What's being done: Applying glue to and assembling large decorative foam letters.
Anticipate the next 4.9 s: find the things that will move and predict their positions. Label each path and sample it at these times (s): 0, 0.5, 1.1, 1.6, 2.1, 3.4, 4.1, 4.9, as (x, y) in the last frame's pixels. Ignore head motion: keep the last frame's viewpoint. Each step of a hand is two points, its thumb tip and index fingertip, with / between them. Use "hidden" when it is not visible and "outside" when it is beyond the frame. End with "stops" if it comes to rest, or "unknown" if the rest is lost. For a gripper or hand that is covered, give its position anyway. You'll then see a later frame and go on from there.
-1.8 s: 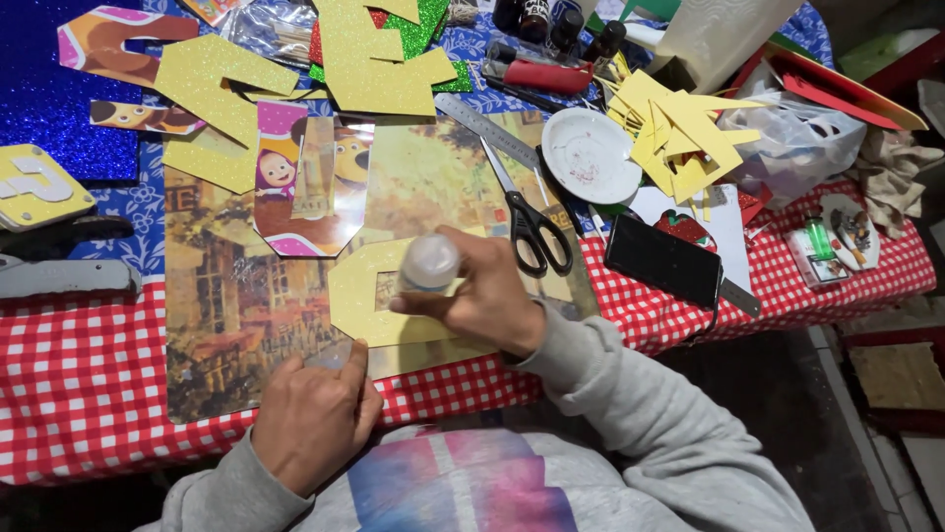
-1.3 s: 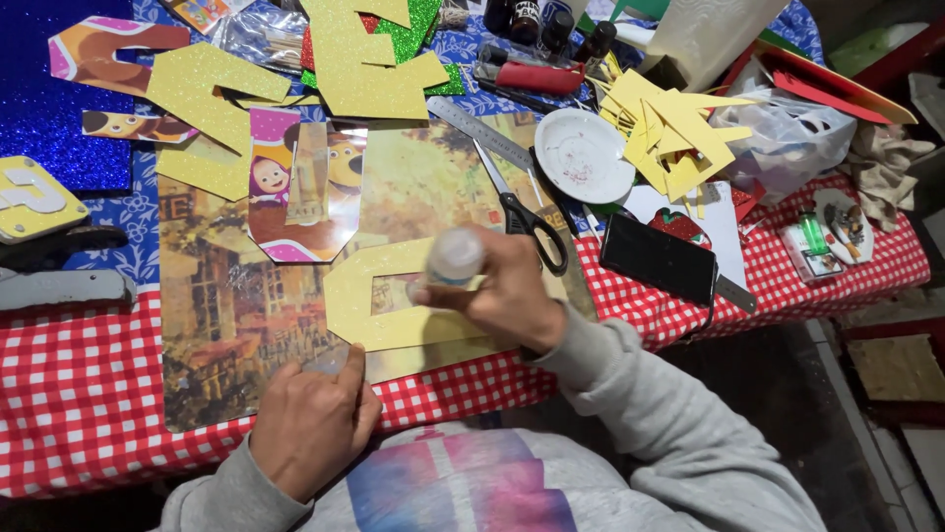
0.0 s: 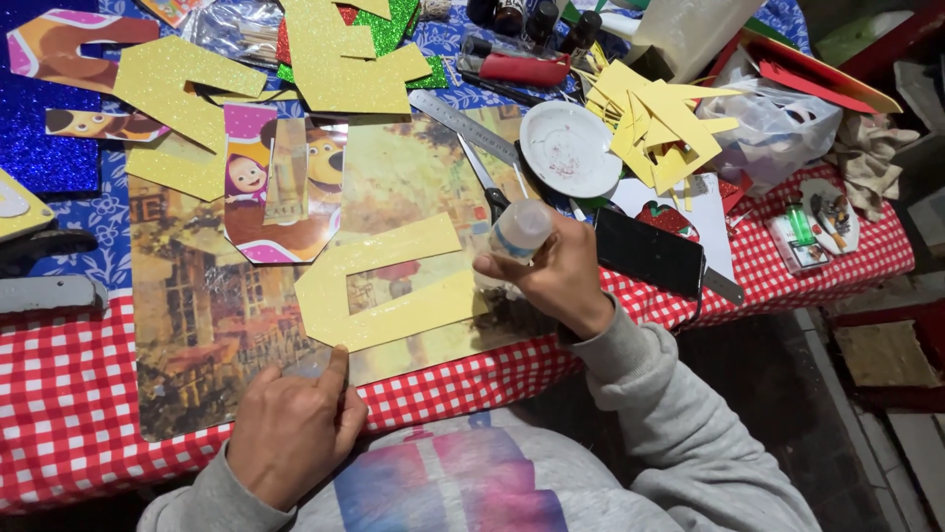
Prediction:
clear glue bottle: (515, 236) (507, 228) (507, 220) (498, 216) (504, 226) (466, 242) (412, 277) (408, 278)
left hand: (353, 395)/(346, 344) (385, 355)/(372, 323) (444, 357)/(433, 323) (441, 361)/(433, 320) (440, 363)/(431, 321) (401, 370)/(397, 336) (384, 384)/(376, 335) (390, 396)/(376, 355)
right hand: (478, 264)/(499, 242) (469, 256)/(488, 231) (464, 247)/(481, 220) (457, 246)/(481, 225) (465, 255)/(486, 228) (428, 272)/(450, 253) (373, 316)/(389, 278) (368, 316)/(385, 280)

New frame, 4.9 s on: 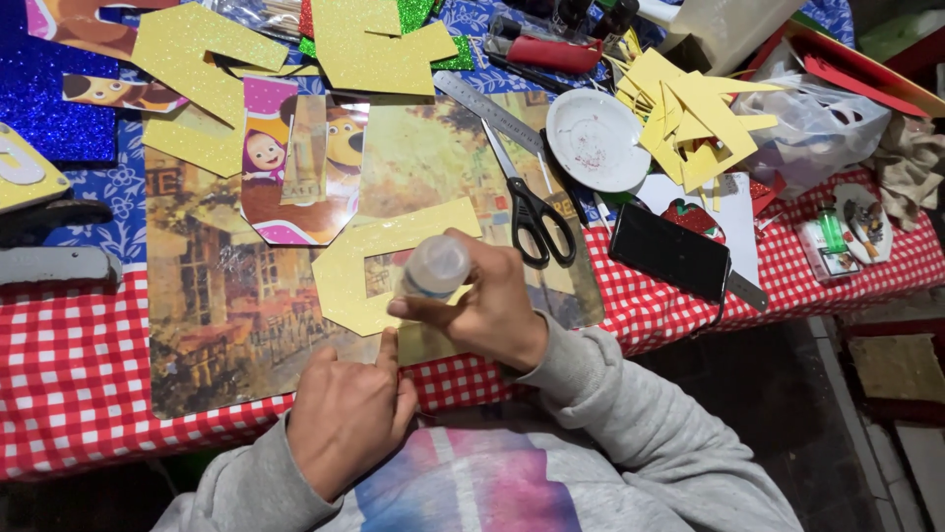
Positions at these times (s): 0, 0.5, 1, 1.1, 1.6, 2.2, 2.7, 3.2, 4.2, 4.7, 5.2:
clear glue bottle: (434, 270) (431, 258) (411, 255) (392, 259) (525, 242) (538, 248) (555, 234) (559, 232) (531, 67) (528, 57) (598, 124)
yellow foam letter U: (341, 281) (346, 284) (345, 285) (340, 285) (346, 281) (356, 278) (357, 279) (353, 277) (333, 273) (333, 267) (318, 265)
left hand: (406, 386)/(393, 344) (404, 383)/(389, 353) (407, 384)/(393, 350) (407, 387)/(392, 358) (404, 380)/(392, 326) (404, 381)/(395, 327) (403, 381)/(396, 330) (402, 378)/(398, 324) (399, 375)/(394, 326) (410, 367)/(401, 330) (406, 363)/(396, 332)
right hand: (392, 308)/(410, 271) (388, 290)/(410, 266) (368, 291)/(397, 264) (353, 297)/(380, 265) (475, 274)/(493, 247) (489, 282)/(511, 254) (519, 258)/(529, 239) (515, 263)/(540, 231) (510, 47)/(518, 46) (537, 56)/(548, 62) (605, 151)/(628, 128)

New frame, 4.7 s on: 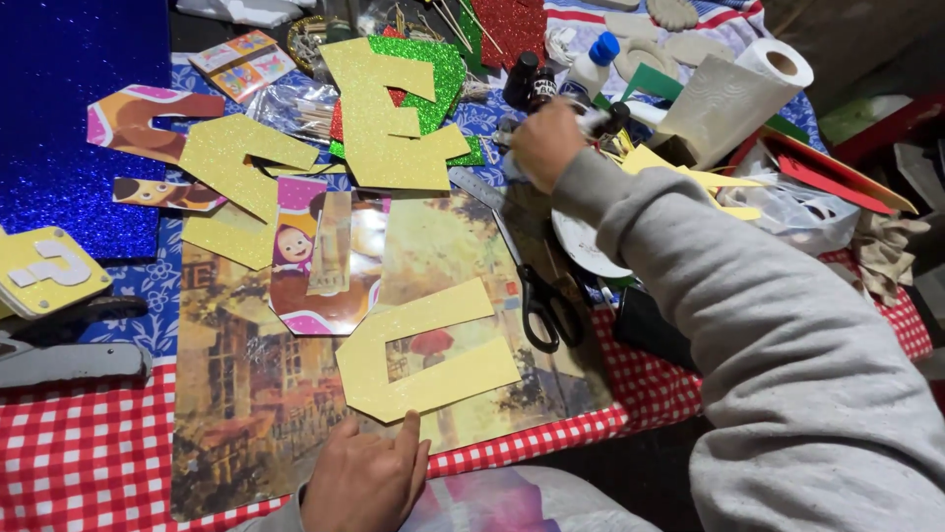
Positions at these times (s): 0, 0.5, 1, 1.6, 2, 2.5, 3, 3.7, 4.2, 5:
clear glue bottle: (526, 157) (591, 209) (603, 227) stops
yellow foam letter U: (365, 368) (355, 370) (328, 398) (331, 408) (385, 487) stops
cartoon-printed paper letter U with white back: (323, 312) (323, 312) (307, 309) (240, 122) (405, 407) (447, 288) (455, 277) (394, 336) (358, 364) (361, 395)
left hand: (427, 452)/(416, 414) (423, 450)/(413, 417) (416, 461)/(405, 437) (406, 457)/(390, 438) (311, 419)/(317, 421) (47, 493)/(95, 531) outside (256, 488)/(242, 391) (346, 384)/(343, 347) (341, 408)/(339, 409)
right hand: (533, 152)/(542, 156) (598, 231)/(617, 210) (307, 198)/(314, 181) (464, 127)/(481, 65) (672, 392)/(642, 369) (637, 368)/(659, 340) (623, 363)/(639, 326) (576, 383)/(581, 340) (534, 331)/(524, 322) (488, 332)/(495, 337)

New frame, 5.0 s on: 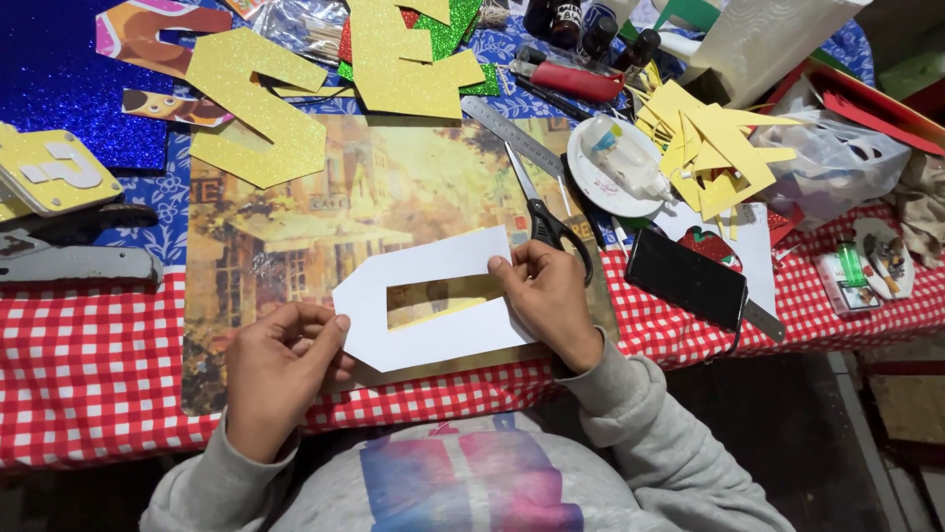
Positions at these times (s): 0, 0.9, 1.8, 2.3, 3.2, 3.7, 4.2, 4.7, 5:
yellow foam letter U: (413, 312) (413, 312) (429, 307) (417, 327) (452, 302) (410, 265) hidden hidden hidden
cartoon-printed paper letter U with white back: (363, 312) (364, 315) (392, 333) (387, 354) (404, 337) (397, 299) (381, 290) (377, 253) (357, 207)
left hand: (343, 320)/(341, 323) (348, 320)/(345, 334) (410, 282)/(390, 261) (458, 279)/(442, 237) (481, 265)/(463, 212) (442, 211)/(443, 196) (431, 198)/(431, 178) (403, 217)/(410, 213) (378, 174)/(385, 162)
right hand: (495, 260)/(503, 268) (485, 259)/(506, 272) (492, 253)/(514, 261) (506, 254)/(513, 252) (502, 230)/(498, 234) (480, 191)/(488, 191) (469, 177)/(463, 177) (490, 149)/(487, 152) (503, 150)/(506, 153)

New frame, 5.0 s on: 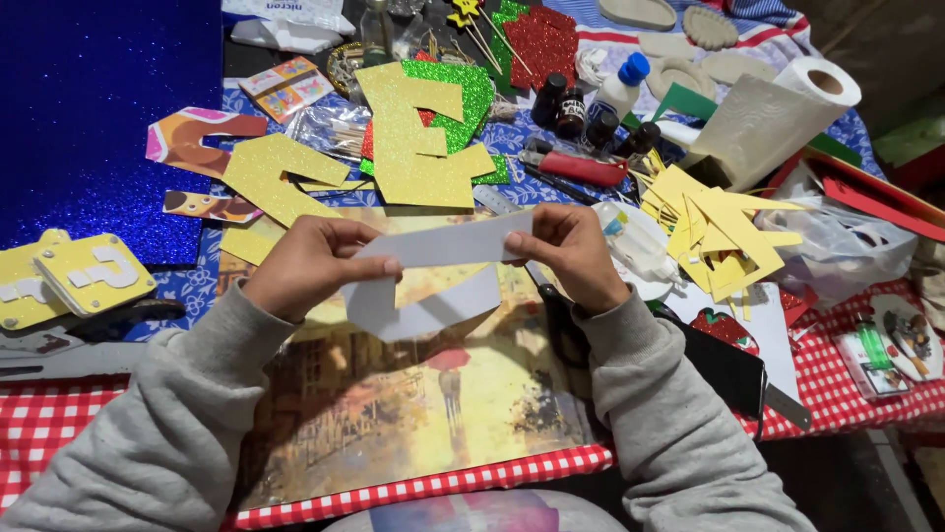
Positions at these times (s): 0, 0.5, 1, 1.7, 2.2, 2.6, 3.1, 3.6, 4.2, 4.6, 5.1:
yellow foam letter U: hidden hidden hidden hidden (425, 223) (454, 207) hidden hidden hidden (474, 156) hidden
cartoon-printed paper letter U with white back: (372, 301) (367, 283) (366, 283) (377, 227) (436, 248) (460, 240) (458, 219) (464, 215) (473, 199) (487, 192) (651, 114)
left hand: (392, 271)/(399, 257) (387, 250)/(390, 230) (384, 247)/(387, 230) (385, 238)/(396, 227) (433, 271)/(438, 246) (448, 230)/(448, 221) (444, 228)/(452, 196) (437, 223)/(447, 210) (443, 235)/(453, 226) (467, 253)/(478, 229) (431, 304)/(444, 283)
right hand: (510, 243)/(513, 244) (513, 227)/(508, 230) (513, 225)/(507, 229) (520, 220)/(512, 215) (492, 273)/(489, 216) (484, 237)/(483, 227) (478, 219)/(476, 213) (486, 212)/(484, 211) (496, 202)/(494, 191) (514, 186)/(514, 184) (688, 130)/(690, 126)

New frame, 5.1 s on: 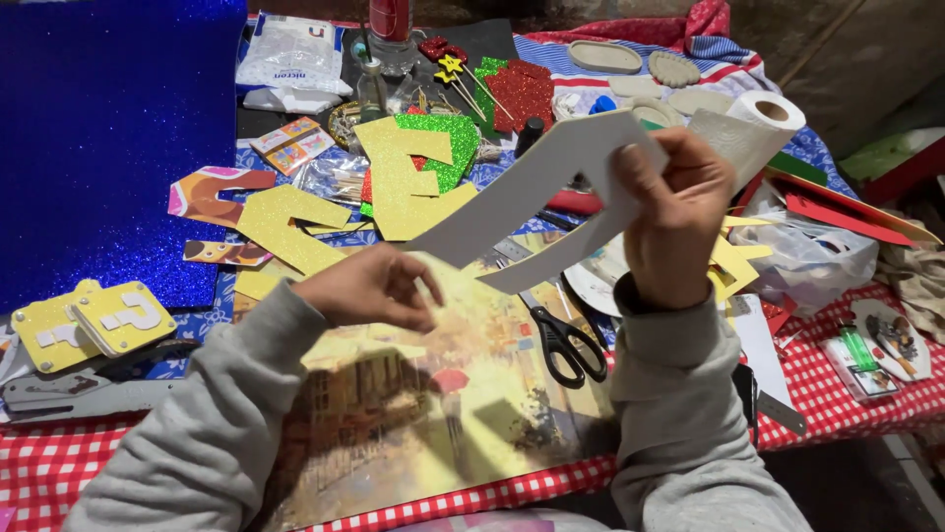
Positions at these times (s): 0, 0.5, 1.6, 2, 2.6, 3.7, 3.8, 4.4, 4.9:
yellow foam letter U: hidden hidden hidden hidden hidden (413, 286) (416, 280) (419, 329) (420, 337)
cartoon-printed paper letter U with white back: (594, 145) (546, 158) (545, 151) (554, 145) (604, 128) (385, 173) (368, 177) hidden hidden
left hand: (424, 326)/(436, 306) (436, 275)/(453, 247) (433, 281)/(444, 258) (427, 283)/(441, 261) (416, 311)/(411, 305) (401, 219)/(426, 183) (410, 228)/(429, 191) (411, 211)/(421, 194) (420, 214)/(429, 202)
right hand: (625, 156)/(627, 152) (575, 164)/(573, 159) (573, 161)/(572, 159) (586, 150)/(584, 149) (630, 144)/(627, 141) (484, 203)/(499, 148) (487, 201)/(527, 133) (469, 217)/(486, 149) (475, 211)/(488, 149)

